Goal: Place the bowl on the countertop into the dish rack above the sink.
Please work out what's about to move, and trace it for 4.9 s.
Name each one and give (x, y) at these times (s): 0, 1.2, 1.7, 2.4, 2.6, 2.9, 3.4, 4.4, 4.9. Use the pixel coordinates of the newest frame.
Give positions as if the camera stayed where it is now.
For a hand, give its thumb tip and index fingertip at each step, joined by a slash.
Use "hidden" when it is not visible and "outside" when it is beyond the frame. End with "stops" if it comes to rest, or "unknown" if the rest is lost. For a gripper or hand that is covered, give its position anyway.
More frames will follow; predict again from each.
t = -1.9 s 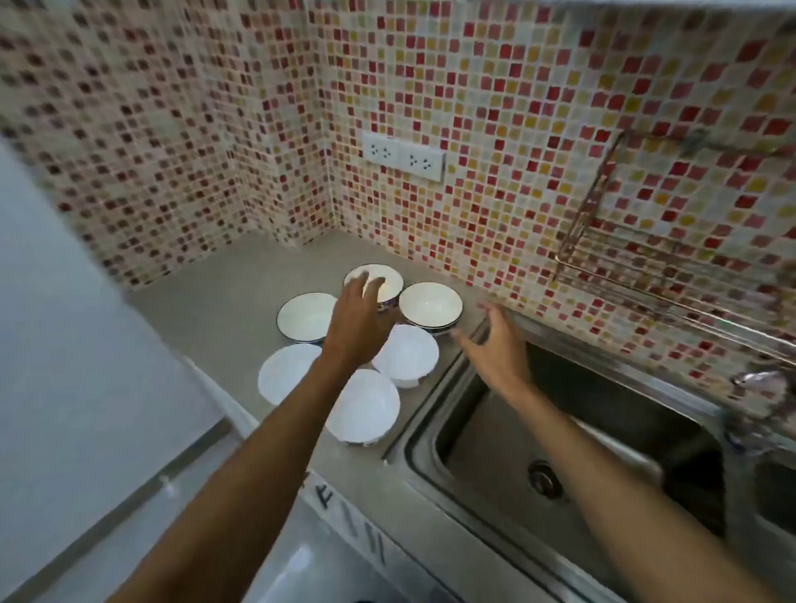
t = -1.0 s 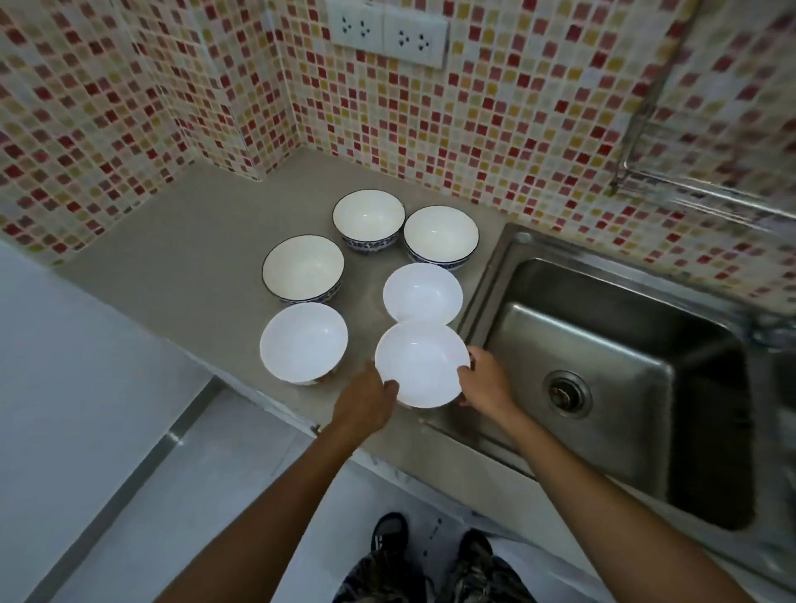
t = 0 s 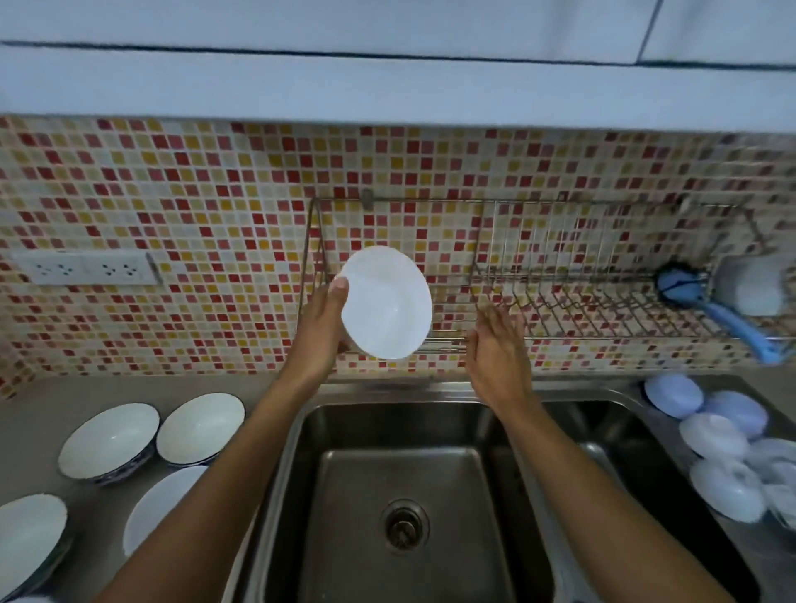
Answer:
white bowl with colorful print: (384, 302) (441, 299) stops
white bowl with colorful print: (162, 510) (162, 510) (162, 510) (162, 510) (162, 510) (193, 498) (275, 383) (380, 295) (377, 300)
left hand: (346, 277)/(345, 271) (444, 318)/(441, 279) (447, 304)/(433, 278) (187, 512)/(150, 485) (154, 541)/(113, 520) (164, 533)/(140, 522) (223, 370)/(239, 358) (389, 322)/(378, 273) (383, 326)/(373, 280)
right hand: (471, 330)/(480, 309) (479, 330)/(488, 312) (477, 340)/(490, 312) (225, 500)/(250, 447) (212, 513)/(247, 470) (238, 503)/(237, 507) (353, 375)/(346, 376) (462, 338)/(468, 313) (459, 340)/(465, 316)

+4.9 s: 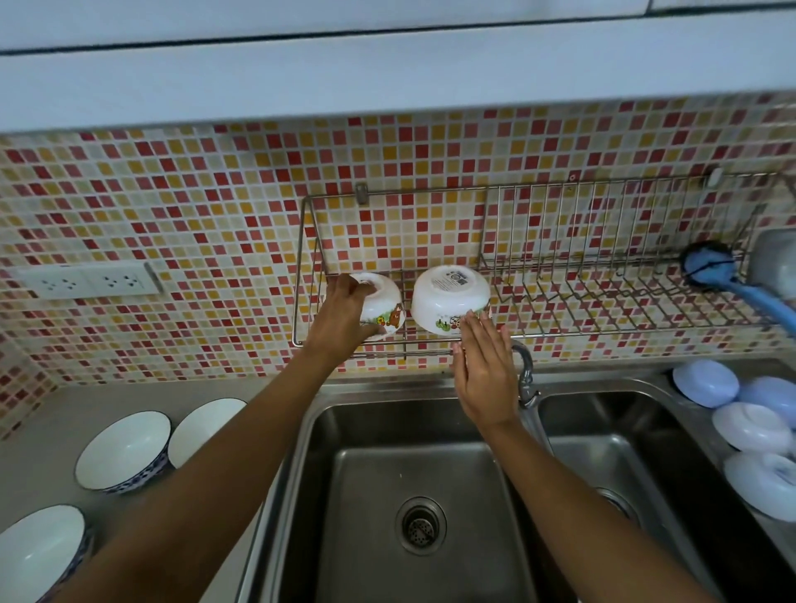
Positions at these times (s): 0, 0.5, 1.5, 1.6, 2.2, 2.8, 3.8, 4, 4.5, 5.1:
white bowl with colorful print: outside outside outside outside (234, 528) (412, 388) (457, 279) (458, 285) (456, 292) (449, 296)
left hand: (380, 333)/(368, 284) (377, 326)/(369, 301) outside outside (171, 521)/(194, 528) (343, 359)/(374, 350) (474, 316)/(466, 255) (473, 323)/(464, 263) (462, 330)/(456, 269) (138, 458)/(101, 434)
right hand: (460, 346)/(466, 319) (461, 351)/(462, 332) outside outside (266, 531)/(265, 506) (497, 366)/(512, 343) (497, 346)/(508, 319) (499, 348)/(508, 318) (496, 341)/(510, 315) (185, 514)/(202, 459)

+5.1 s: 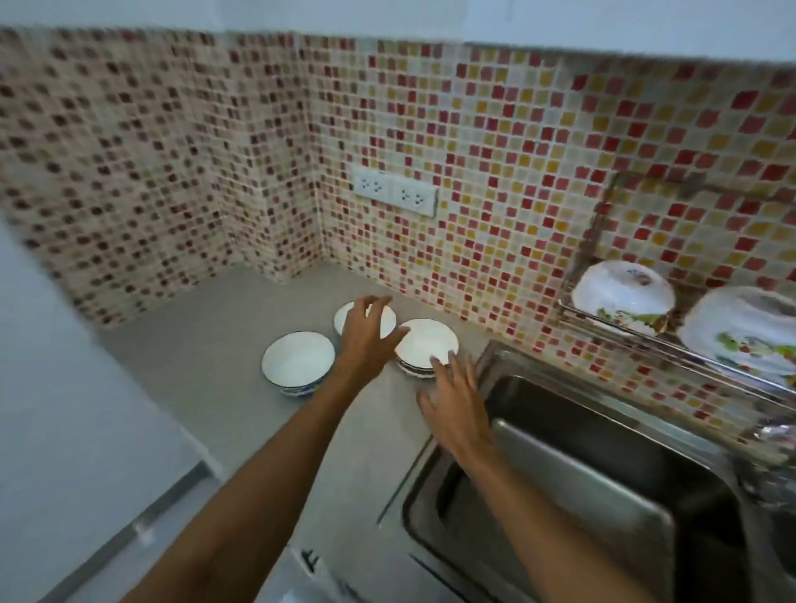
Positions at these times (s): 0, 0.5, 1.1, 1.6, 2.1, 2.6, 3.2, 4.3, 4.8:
blue-patterned white bowl: (298, 362) (300, 366) (330, 375) (465, 322) (610, 272) (683, 242) (631, 278) (621, 288) (613, 285)
left hand: (406, 327)/(386, 299) (263, 363)/(246, 363) (288, 347)/(295, 358) (421, 276)/(444, 288) (600, 235)/(584, 240) (712, 290)/(689, 213) (634, 322)/(655, 253) (627, 316)/(637, 272) (622, 307)/(621, 276)
right hand: (417, 385)/(435, 353) (296, 366)/(323, 360) (336, 388)/(343, 373) (518, 322)/(522, 319) (703, 365)/(720, 346) (702, 368)/(717, 351) (706, 367)/(716, 350) (702, 367)/(713, 351) (669, 348)/(743, 335)

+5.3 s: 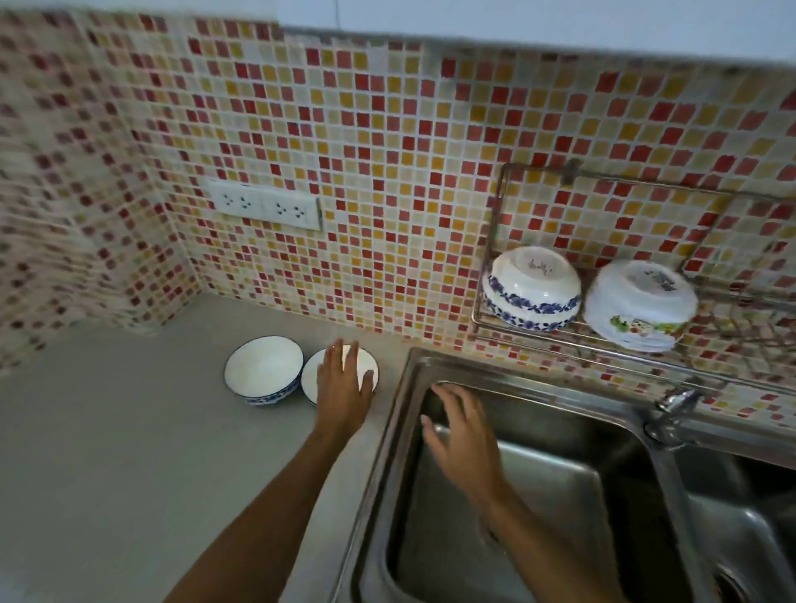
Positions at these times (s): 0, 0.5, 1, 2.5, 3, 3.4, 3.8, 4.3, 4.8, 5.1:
blue-patterned white bowl: (338, 374) (339, 378) (362, 390) (672, 222) (638, 282) (636, 298) (628, 308) stops
left hand: (370, 366)/(353, 343) (312, 397)/(308, 392) (322, 371)/(332, 381) (740, 276)/(692, 196) (656, 342)/(679, 258) (654, 350)/(682, 269) (641, 350)/(675, 286) (655, 329)/(669, 280) (608, 365)/(597, 316) (510, 377)/(509, 331)
right hand: (424, 415)/(435, 385) (348, 393)/(372, 386) (386, 414)/(390, 396) (682, 369)/(678, 359) (689, 368)/(679, 355) (683, 367)/(677, 354) (684, 368)/(679, 354) (691, 368)/(681, 355) (672, 374)/(702, 350) (543, 432)/(571, 388)

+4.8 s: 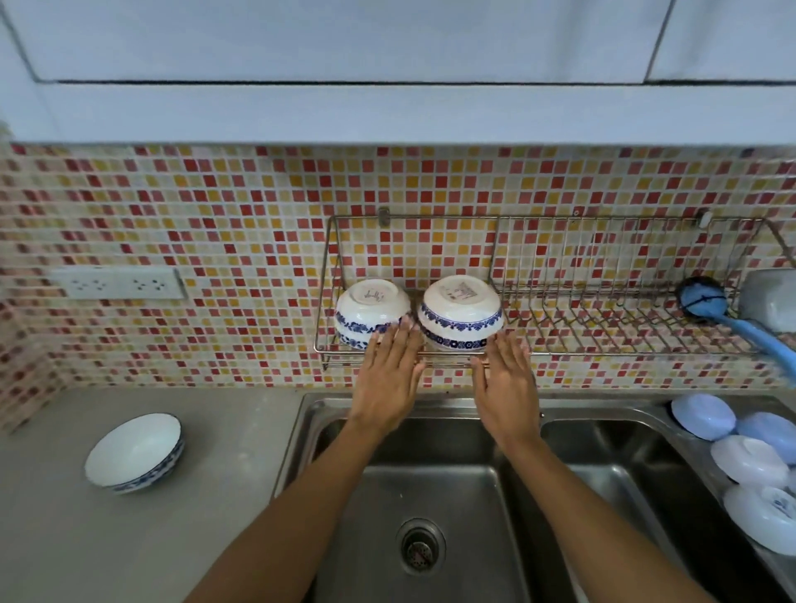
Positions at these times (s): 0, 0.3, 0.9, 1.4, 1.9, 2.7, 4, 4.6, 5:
blue-patterned white bowl: (134, 451) (134, 451) (134, 451) (137, 452) (155, 457) (310, 411) (396, 259) (378, 295) (376, 302)
left hand: (424, 363)/(414, 326) (347, 392)/(345, 353) (107, 443)/(74, 422) (98, 474)/(90, 471) (115, 454)/(122, 467) (248, 392)/(281, 387) (415, 297)/(380, 239) (382, 349)/(382, 286) (387, 347)/(385, 285)
right hand: (478, 359)/(496, 336) (399, 437)/(416, 392) (198, 460)/(222, 420) (143, 454)/(183, 446) (182, 472)/(182, 458) (359, 403)/(357, 407) (457, 366)/(460, 358) stops

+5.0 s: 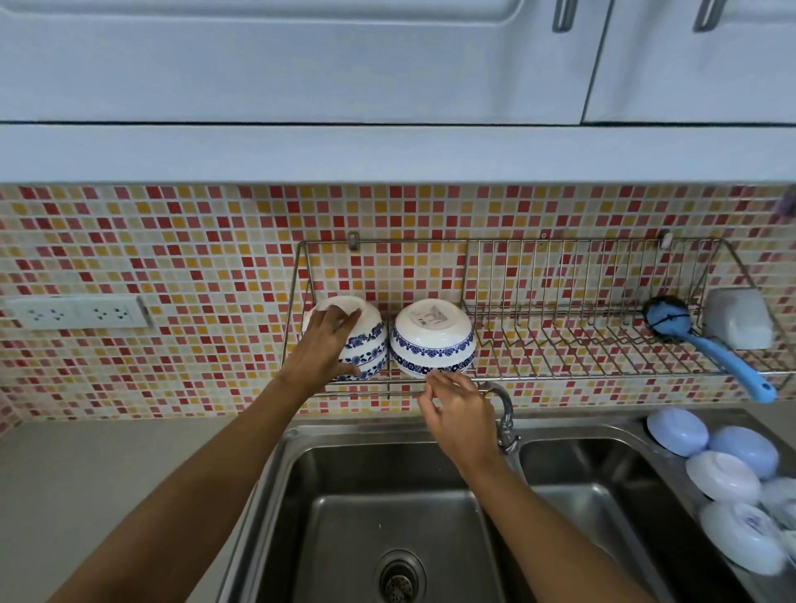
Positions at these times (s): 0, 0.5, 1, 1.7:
left hand: (358, 374)/(356, 310) (356, 353)/(342, 306) (359, 352)/(338, 314) (343, 361)/(320, 329)
right hand: (431, 391)/(430, 383) (415, 353)/(450, 308) (413, 350)/(448, 312) (420, 353)/(450, 318)

